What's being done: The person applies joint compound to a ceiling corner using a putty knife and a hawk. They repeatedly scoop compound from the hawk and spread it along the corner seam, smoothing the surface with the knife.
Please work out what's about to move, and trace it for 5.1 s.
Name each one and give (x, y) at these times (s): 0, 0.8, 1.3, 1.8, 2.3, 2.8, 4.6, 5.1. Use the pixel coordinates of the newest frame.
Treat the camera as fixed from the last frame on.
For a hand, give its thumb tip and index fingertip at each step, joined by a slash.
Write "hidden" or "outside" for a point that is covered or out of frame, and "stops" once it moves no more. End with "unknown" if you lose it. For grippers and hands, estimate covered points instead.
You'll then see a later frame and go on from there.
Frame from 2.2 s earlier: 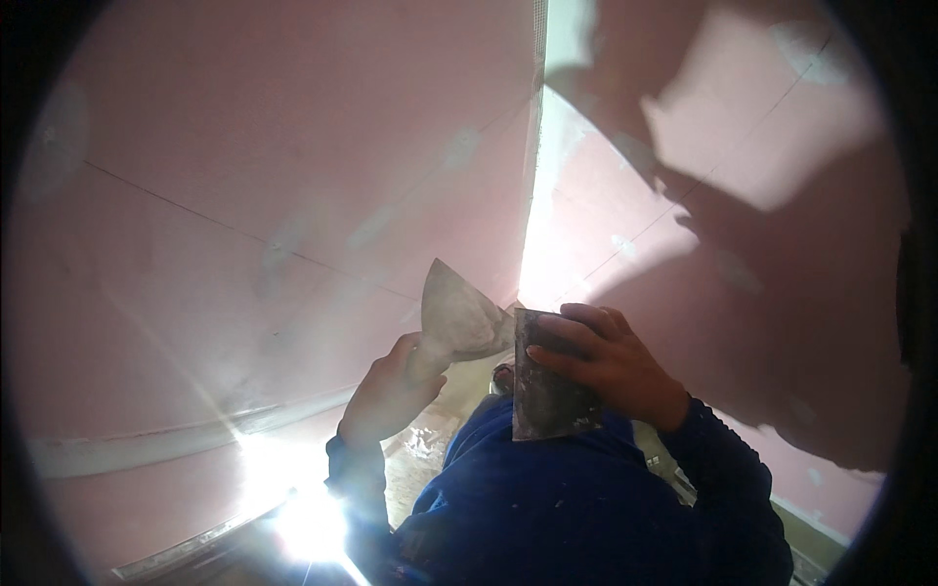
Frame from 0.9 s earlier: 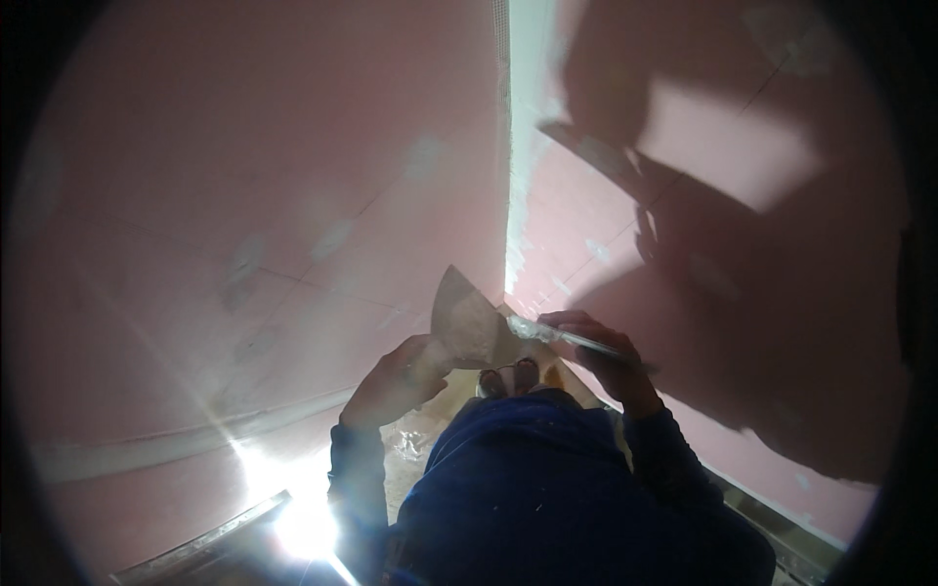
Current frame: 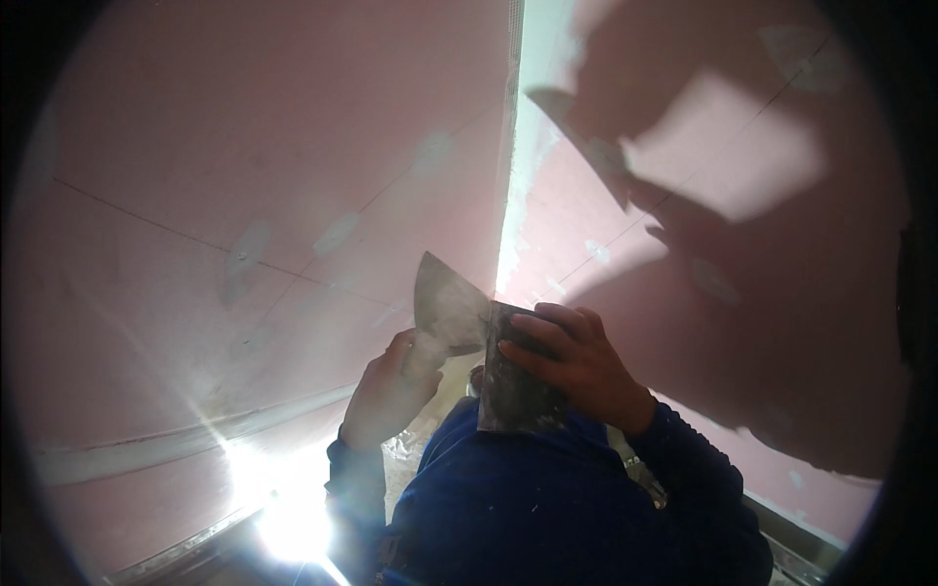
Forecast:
wide putty knife with handle: (444, 312) (324, 264) (269, 296) (262, 285) (264, 309) (262, 300) (293, 299) (306, 309)
dark rectangular scraper blade: (522, 369) (522, 277) (504, 250) (502, 233) (509, 224) (522, 199) (524, 169) (517, 287)
left hand: (440, 379)/(418, 336) (277, 343)/(282, 257) (249, 357)/(240, 269) (242, 332)/(237, 257) (259, 356)/(243, 285) (246, 348)/(230, 266) (262, 363)/(262, 286) (273, 375)/(272, 295)
right hand: (539, 371)/(509, 346) (501, 278)/(498, 264) (484, 239)/(485, 236) (487, 225)/(485, 223) (490, 210)/(487, 205) (500, 184)/(474, 177) (501, 148)/(486, 143) (496, 281)/(488, 274)

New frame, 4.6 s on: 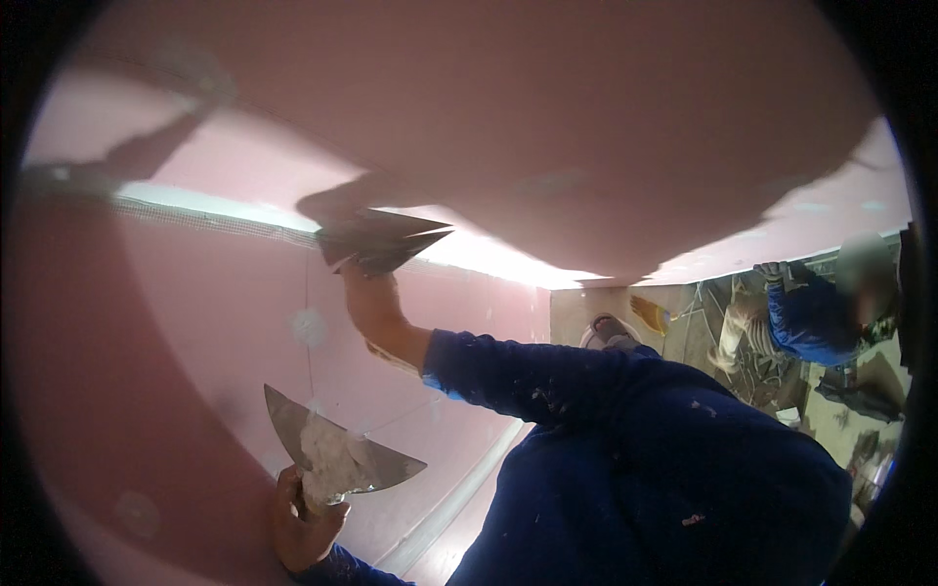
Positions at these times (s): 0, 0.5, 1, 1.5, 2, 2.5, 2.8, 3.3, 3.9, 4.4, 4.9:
wide putty knife with handle: (328, 457) (340, 457) (341, 471) (341, 475) (342, 470) (341, 470) (342, 474) (340, 448) (332, 447) (427, 403) (462, 366)
dark rectangular scraper blade: (381, 240) (496, 294) (490, 273) (484, 266) (489, 281) (498, 271) (486, 265) (446, 251) (354, 205) (480, 284) (525, 304)
left hand: (339, 506)/(306, 464) (351, 509)/(312, 466) (339, 513)/(306, 469) (340, 501)/(313, 475) (343, 498)/(315, 473) (342, 501)/(317, 472) (340, 503)/(313, 475) (351, 504)/(321, 461) (347, 495)/(310, 446) (451, 452)/(417, 424) (490, 413)/(453, 393)
right hand: (346, 254)/(346, 252) (476, 308)/(469, 307) (471, 277)/(470, 277) (469, 266)/(466, 266) (470, 279)/(465, 286) (478, 272)/(478, 271) (466, 265)/(464, 263) (418, 257)/(420, 255) (321, 229)/(322, 231) (491, 324)/(479, 311) (541, 332)/(523, 310)

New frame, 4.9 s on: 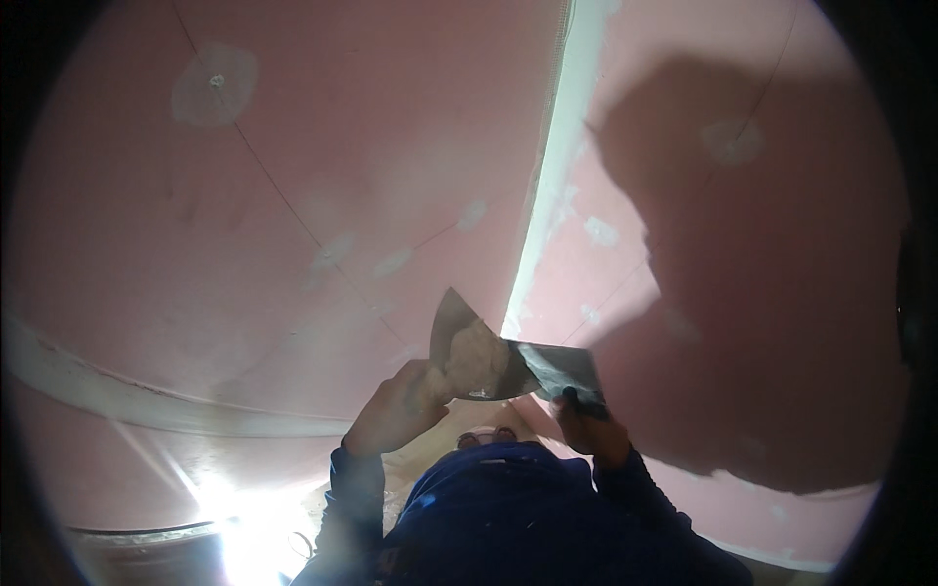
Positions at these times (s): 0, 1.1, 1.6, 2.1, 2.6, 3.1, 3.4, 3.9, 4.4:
wide putty knife with handle: (467, 359) (460, 348) (485, 360) (443, 370) (455, 387) (457, 386) (463, 364) (469, 372) (464, 365)
dark rectangular scraper blade: (558, 374) (570, 359) (533, 335) (511, 396) (508, 370) (553, 359) (589, 327) (616, 315) (585, 416)
left hand: (445, 411)/(436, 367) (446, 408)/(426, 363) (463, 430)/(458, 376) (434, 419)/(430, 393) (438, 437)/(435, 396) (453, 424)/(444, 406) (461, 420)/(446, 401) (458, 432)/(446, 395) (442, 432)/(427, 379)
right hand: (549, 401)/(548, 375) (584, 351)/(574, 346) (546, 334)/(532, 325) (510, 435)/(495, 408) (514, 407)/(500, 370) (558, 363)/(546, 348) (598, 334)/(591, 325) (610, 357)/(609, 339) (597, 416)/(572, 404)

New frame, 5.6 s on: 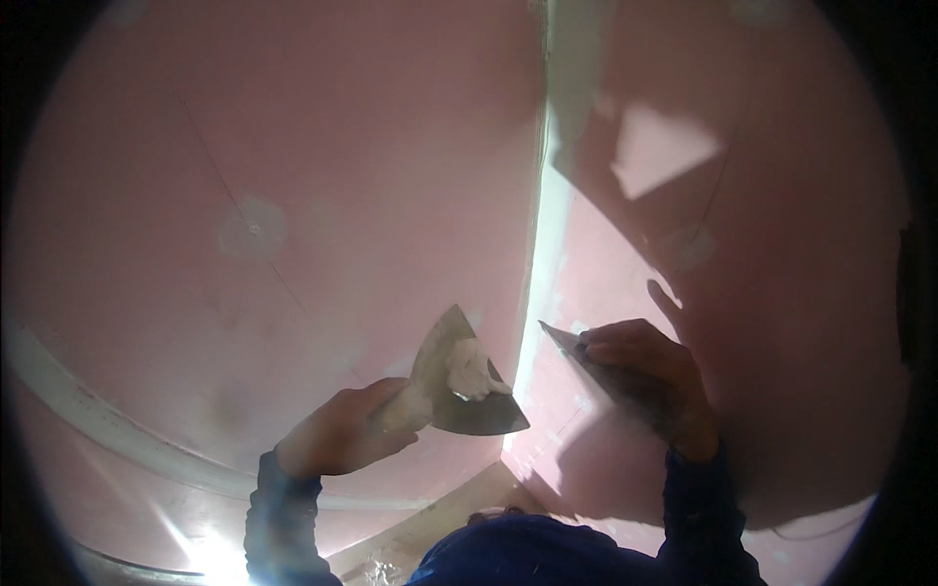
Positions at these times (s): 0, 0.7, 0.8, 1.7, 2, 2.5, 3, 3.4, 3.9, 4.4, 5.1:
dark rectangular scraper blade: (604, 375) hidden hidden hidden hidden hidden hidden hidden hidden hidden outside
left hand: (413, 441)/(407, 393) (414, 429)/(420, 391) (415, 427)/(419, 391) (415, 435)/(426, 397) (415, 432)/(428, 395) (417, 423)/(428, 394) (415, 418)/(428, 394) (418, 417)/(434, 390) (420, 421)/(434, 391) (416, 414)/(429, 391) (415, 425)/(422, 383)

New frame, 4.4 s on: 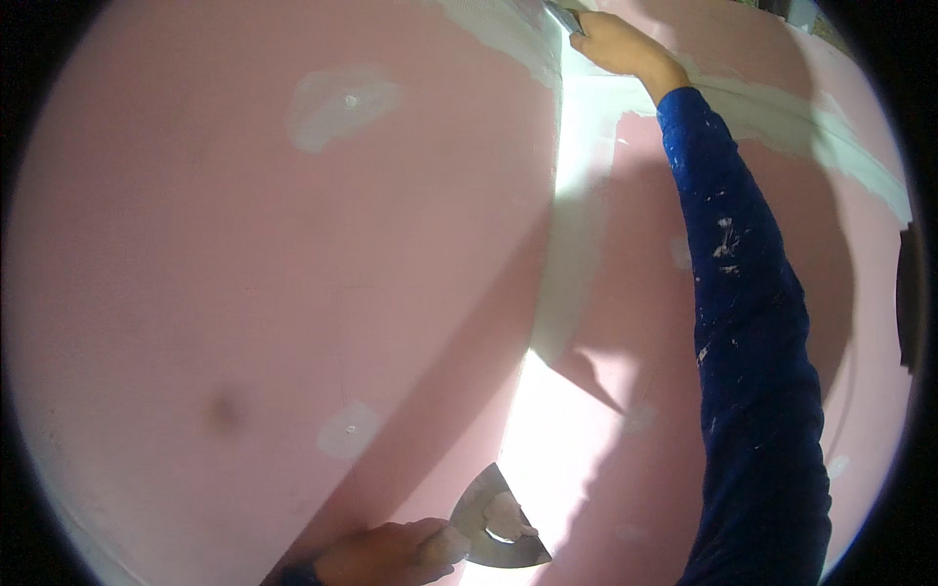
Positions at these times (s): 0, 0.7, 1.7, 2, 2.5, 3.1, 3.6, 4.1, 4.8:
dark rectangular scraper blade: (563, 16) (544, 90) outside outside outside outside outside outside (566, 18)
right hand: (572, 32)/(578, 24) (560, 127)/(564, 101) outside/(589, 4) (573, 1)/(585, 7) outside outside (567, 5)/(583, 10) outside (570, 27)/(574, 16)

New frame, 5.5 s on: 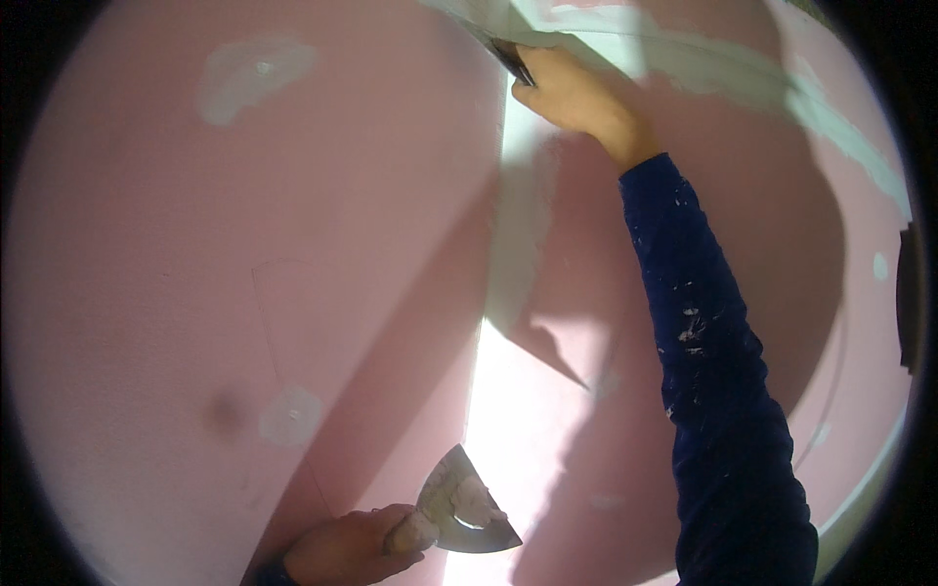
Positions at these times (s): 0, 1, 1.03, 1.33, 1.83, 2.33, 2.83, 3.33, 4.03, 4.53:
wide putty knife with handle: (453, 510) (441, 498) (441, 502) (430, 523) (420, 516) (435, 537) (436, 523) (439, 522) (402, 492) (398, 486)
dark rectangular scraper blade: (503, 53) (563, 475) (557, 504) (536, 561) (493, 562) (527, 554) (566, 514) (506, 531) (472, 548) (508, 521)
left hand: (424, 557)/(406, 524) (412, 546)/(395, 508) (413, 550)/(397, 512) (408, 570)/(392, 532) (409, 576)/(388, 531) outside/(401, 541) (410, 575)/(397, 533) (408, 577)/(395, 533) (393, 556)/(375, 505) (384, 548)/(366, 496)
right hand: (515, 83)/(509, 57) (565, 447)/(545, 420) (557, 486)/(535, 466) (544, 559)/(516, 557) (509, 565)/(488, 549) (533, 559)/(504, 556) (542, 531)/(524, 509) (505, 546)/(490, 514) (492, 547)/(462, 532) (520, 526)/(506, 496)

